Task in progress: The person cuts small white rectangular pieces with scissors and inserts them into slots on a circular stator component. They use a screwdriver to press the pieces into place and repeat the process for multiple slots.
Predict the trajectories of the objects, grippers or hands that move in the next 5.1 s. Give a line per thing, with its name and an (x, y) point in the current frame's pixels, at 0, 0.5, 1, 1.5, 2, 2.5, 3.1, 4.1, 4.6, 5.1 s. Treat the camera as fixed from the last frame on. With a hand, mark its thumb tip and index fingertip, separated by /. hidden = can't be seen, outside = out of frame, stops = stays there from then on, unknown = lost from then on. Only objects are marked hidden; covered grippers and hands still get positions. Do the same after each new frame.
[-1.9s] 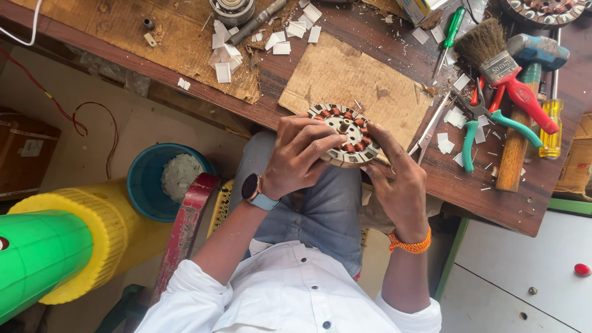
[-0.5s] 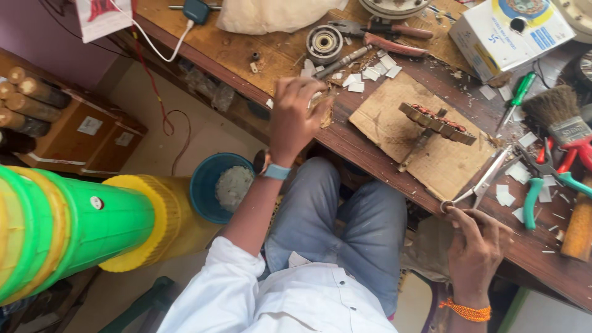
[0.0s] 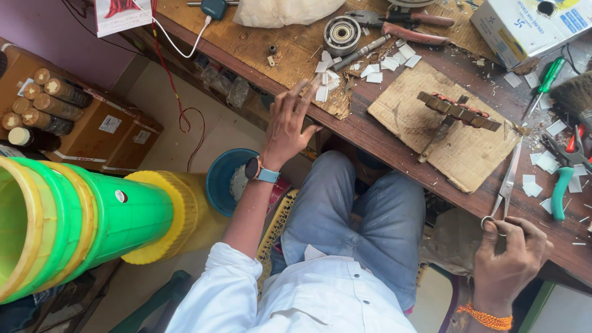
steel scissors: (506, 187) (507, 185) (511, 209) (399, 240) (401, 227) (450, 225) (462, 227) (391, 221) (392, 220) (409, 206)
small white rectangular piece: (305, 104) (321, 110) (334, 126) (407, 190) (401, 196) (389, 184) (399, 226) (386, 188) (391, 182) (382, 170)
left hand: (316, 130)/(312, 87) (315, 126)/(321, 109) (331, 126)/(334, 116) (405, 182)/(406, 180) (398, 189)/(398, 189) (387, 176)/(395, 172) (397, 230)/(403, 213) (383, 183)/(386, 180) (385, 175)/(388, 175) (380, 171)/(386, 151)
right hand: (487, 231)/(495, 234) (489, 232)/(496, 234) (498, 247)/(528, 222) (385, 278)/(374, 243) (391, 276)/(380, 248) (419, 267)/(403, 237) (404, 235)/(413, 223) (389, 271)/(370, 242) (377, 265)/(378, 256) (384, 265)/(377, 237)

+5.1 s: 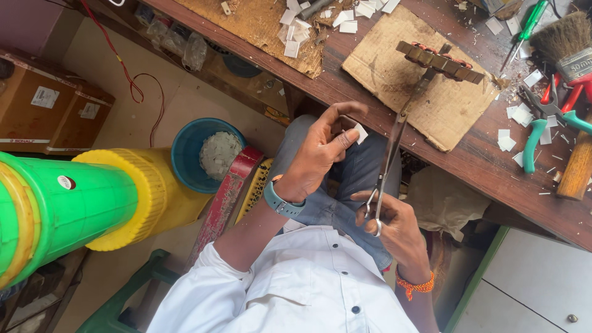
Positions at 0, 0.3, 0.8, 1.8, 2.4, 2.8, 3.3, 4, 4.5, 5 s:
steel scissors: (387, 168) (368, 187) (369, 188) (371, 189) (405, 188) (414, 181) (374, 192) (406, 196) (493, 125) (481, 123)
small white rectangular piece: (360, 133) (365, 144) (366, 151) (369, 152) (366, 140) (367, 139) (376, 151) (370, 135) (351, 146) (366, 163)
left hand: (356, 134)/(363, 113) (359, 137)/(364, 132) (363, 144)/(367, 141) (363, 148)/(367, 143) (363, 135)/(371, 127) (361, 138)/(365, 134) (372, 146)/(377, 143) (365, 129)/(368, 125) (345, 147)/(347, 145) (360, 161)/(362, 161)
right hand: (363, 229)/(355, 202) (356, 239)/(345, 209) (348, 234)/(351, 220) (351, 240)/(346, 213) (371, 231)/(369, 208) (386, 229)/(374, 193) (359, 243)/(350, 214) (377, 231)/(376, 216) (480, 152)/(500, 143) (368, 169)/(373, 155)

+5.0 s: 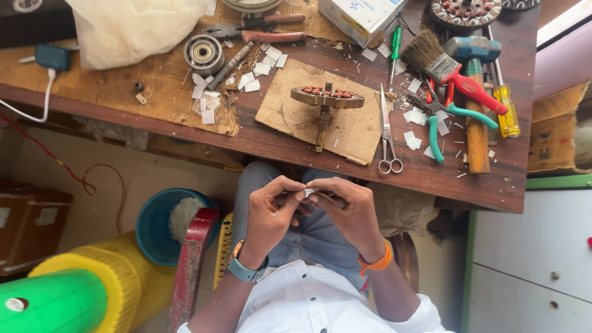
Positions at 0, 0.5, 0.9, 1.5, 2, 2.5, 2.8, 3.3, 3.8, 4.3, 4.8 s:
small white rectangular piece: (309, 192) (318, 201) (311, 197) (317, 184) (330, 189) (315, 199) (310, 200) (319, 203) (328, 219) (349, 195) (392, 189)
left hand: (303, 192)/(305, 192) (315, 203)/(316, 200) (305, 197)/(308, 192) (318, 191)/(317, 184) (323, 192)/(326, 184) (311, 201)/(313, 197) (307, 202)/(307, 200) (312, 205)/(313, 198) (322, 225)/(324, 213) (339, 188)/(337, 156) (314, 107)/(321, 83)
right hand: (313, 197)/(312, 184) (326, 207)/(325, 203) (313, 204)/(319, 194) (320, 188)/(320, 183) (337, 186)/(341, 179) (314, 202)/(317, 199) (315, 209)/(317, 198) (317, 204)/(325, 195) (334, 216)/(336, 211) (355, 197)/(352, 198) (396, 193)/(395, 193)

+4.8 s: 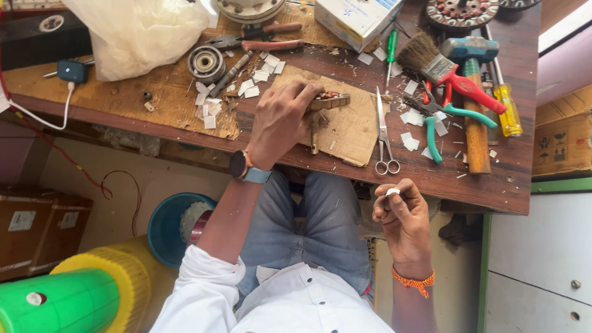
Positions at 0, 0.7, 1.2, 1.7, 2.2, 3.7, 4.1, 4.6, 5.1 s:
circular stator with shaft: (324, 101) (315, 117) (318, 117) (315, 119) (320, 127) (338, 119) stops
green-handled screwdriver: (390, 56) (390, 56) (390, 56) (390, 56) (390, 56) (398, 41) (437, 79) (366, 101) (351, 121)
small white rectangular piece: (392, 191) (326, 138) (327, 140) (327, 143) (331, 150) hidden hidden hidden hidden
left hand: (313, 111)/(318, 88) (313, 129)/(307, 105) (321, 131)/(322, 110) (317, 128)/(322, 94) (323, 142)/(327, 119) (342, 132)/(333, 121) (345, 131)/(338, 119) (350, 130)/(339, 119) (344, 131)/(343, 112)
right hand: (396, 195)/(396, 195) (328, 136)/(331, 138) (330, 137)/(338, 137) (332, 140)/(339, 141) (336, 146)/(343, 147) (403, 50)/(418, 8) (436, 83)/(453, 69) (367, 107)/(375, 92) (357, 122)/(365, 109)

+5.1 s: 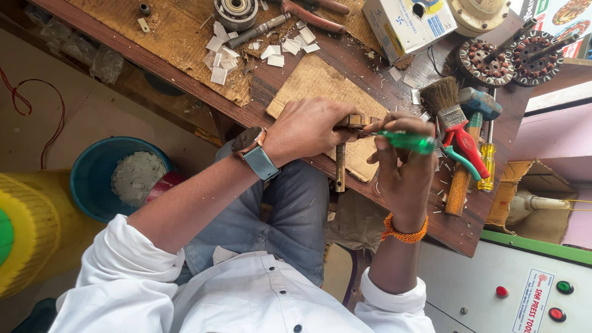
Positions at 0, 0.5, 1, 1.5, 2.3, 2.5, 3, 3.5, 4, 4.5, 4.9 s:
circular stator with shaft: (354, 123) (356, 124) (355, 124) (349, 127) (344, 127) (342, 122) (341, 121) (346, 121) (348, 123) (355, 131) (344, 129)
green-handled screwdriver: (398, 139) (403, 148) (439, 146) (368, 84) stops
small white rectangular piece: hidden hidden hidden hidden hidden hidden (374, 124) (363, 128) (358, 134) (364, 137) (355, 137)
left hand: (353, 137)/(358, 118) (352, 135)/(353, 119) (351, 137)/(352, 119) (343, 140)/(347, 117) (331, 134)/(351, 118) (343, 131)/(349, 111) (341, 132)/(346, 113) (348, 132)/(353, 110) (353, 135)/(357, 112) (351, 153)/(367, 120) (345, 142)/(351, 119)
right hand: (380, 135)/(390, 126) (383, 142)/(392, 135) (421, 140)/(432, 131) (407, 117)/(411, 106) (355, 142)/(353, 140) (375, 147)/(370, 132) (366, 126)/(368, 120) (368, 133)/(376, 130) (367, 138)/(368, 133) (370, 145)/(372, 135) (360, 141)/(365, 137)

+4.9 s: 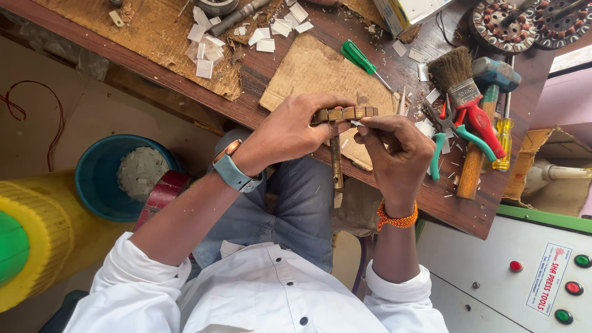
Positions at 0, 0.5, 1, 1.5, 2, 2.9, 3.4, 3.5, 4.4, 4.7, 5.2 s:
circular stator with shaft: (345, 115) (355, 119) (363, 117) (358, 116) (328, 90) (319, 102) (325, 108) (336, 109) (346, 105) (372, 99) (366, 101)
green-handled screwdriver: (366, 65) (366, 65) (366, 65) (366, 65) (366, 65) (366, 65) (366, 65) (366, 65) (503, 73) (464, 89) (434, 95)
small white rectangular piece: (357, 123) (357, 128) (366, 126) (389, 64) (354, 35) (346, 46) (352, 50) (388, 59) (425, 73) hidden hidden
left hand: (347, 129)/(352, 103) (347, 134)/(351, 111) (354, 131)/(352, 115) (350, 130)/(355, 102) (302, 121)/(324, 98) (322, 114)/(328, 64) (327, 124)/(330, 95) (332, 124)/(333, 96) (339, 115)/(330, 99) (362, 92)/(361, 82) (357, 98)/(352, 84)
right hand: (363, 127)/(368, 122) (365, 134)/(369, 125) (378, 131)/(378, 124) (399, 71)/(402, 68) (360, 35)/(364, 35) (353, 47)/(355, 44) (361, 56)/(365, 55) (388, 67)/(389, 65) (467, 72)/(480, 62) (466, 82)/(486, 69) (413, 84)/(481, 62)

